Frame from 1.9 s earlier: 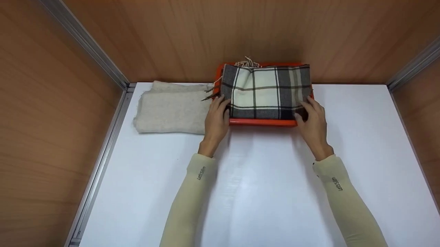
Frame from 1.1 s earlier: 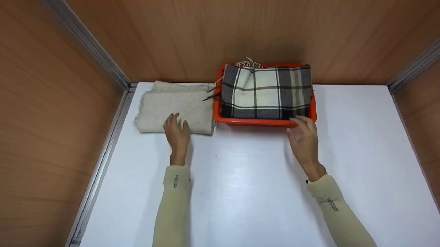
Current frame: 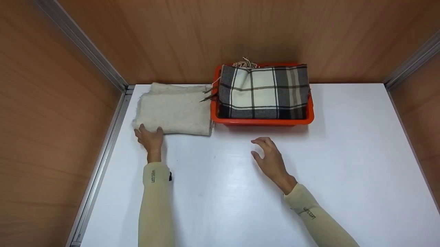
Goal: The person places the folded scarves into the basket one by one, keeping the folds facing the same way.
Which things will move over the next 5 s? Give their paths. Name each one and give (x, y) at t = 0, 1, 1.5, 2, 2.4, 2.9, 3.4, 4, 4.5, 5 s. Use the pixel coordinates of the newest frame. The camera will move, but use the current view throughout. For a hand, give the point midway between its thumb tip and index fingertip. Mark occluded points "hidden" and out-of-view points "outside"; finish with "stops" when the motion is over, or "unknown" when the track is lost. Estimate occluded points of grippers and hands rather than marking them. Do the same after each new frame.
folded beige scarf: (173, 110) (174, 110) (174, 110) (175, 111) (173, 114) (172, 122) (171, 129) (171, 133) (172, 137) (175, 142)
left hand: (147, 126) (140, 127) (143, 125) (143, 130) (140, 134) (138, 141) (138, 146) (137, 151) (135, 153) (128, 146)
right hand: (248, 147) (239, 145) (230, 142) (229, 143) (228, 143) (221, 143) (209, 142) (203, 147) (203, 152) (205, 161)

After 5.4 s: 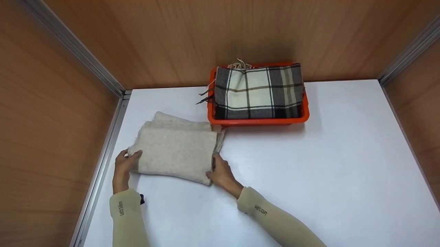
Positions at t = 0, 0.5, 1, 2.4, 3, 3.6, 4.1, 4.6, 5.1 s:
folded beige scarf: (176, 149) (185, 153) (194, 153) (217, 155) (227, 157) (237, 158) (244, 159) (245, 159) (251, 166)
left hand: (132, 151) (143, 153) (155, 155) (178, 157) (188, 156) (198, 153) (204, 152) (209, 156) (212, 161)
right hand: (206, 168) (216, 171) (227, 168) (255, 158) (264, 160) (275, 161) (282, 161) (283, 161) (290, 164)

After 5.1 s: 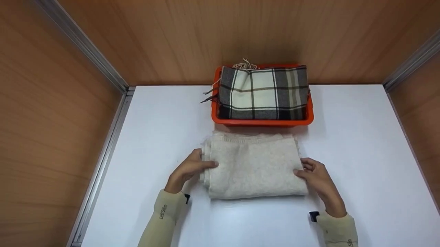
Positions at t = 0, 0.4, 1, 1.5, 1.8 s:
folded beige scarf: (254, 167) (260, 166) (270, 150) (273, 126) hidden
left hand: (215, 160) (218, 160) (220, 144) (221, 119) unknown
right hand: (293, 166) (303, 165) (319, 153) (322, 128) unknown

